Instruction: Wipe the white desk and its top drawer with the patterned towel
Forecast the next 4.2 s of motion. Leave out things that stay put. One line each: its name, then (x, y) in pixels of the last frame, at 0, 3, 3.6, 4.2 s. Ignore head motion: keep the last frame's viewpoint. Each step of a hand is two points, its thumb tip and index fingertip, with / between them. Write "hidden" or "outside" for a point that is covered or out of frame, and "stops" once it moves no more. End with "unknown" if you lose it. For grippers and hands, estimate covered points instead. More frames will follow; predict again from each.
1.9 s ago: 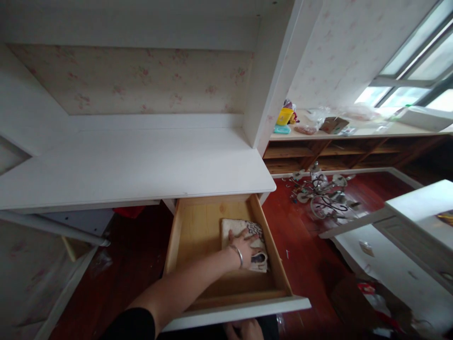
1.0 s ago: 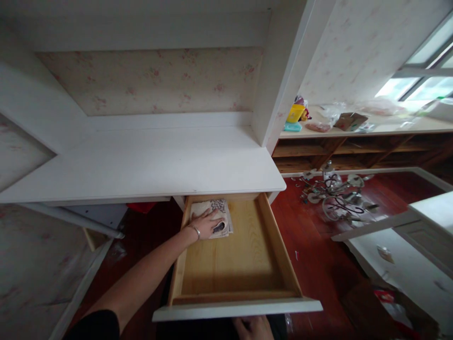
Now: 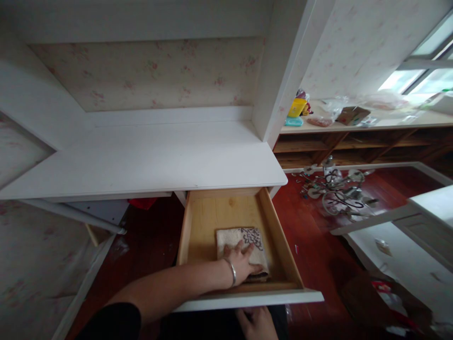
beige patterned towel: (242, 253) (242, 210) (215, 237) (232, 256)
left hand: (249, 276)/(264, 269) (248, 221)/(250, 207) (213, 259)/(225, 237) (233, 277)/(246, 257)

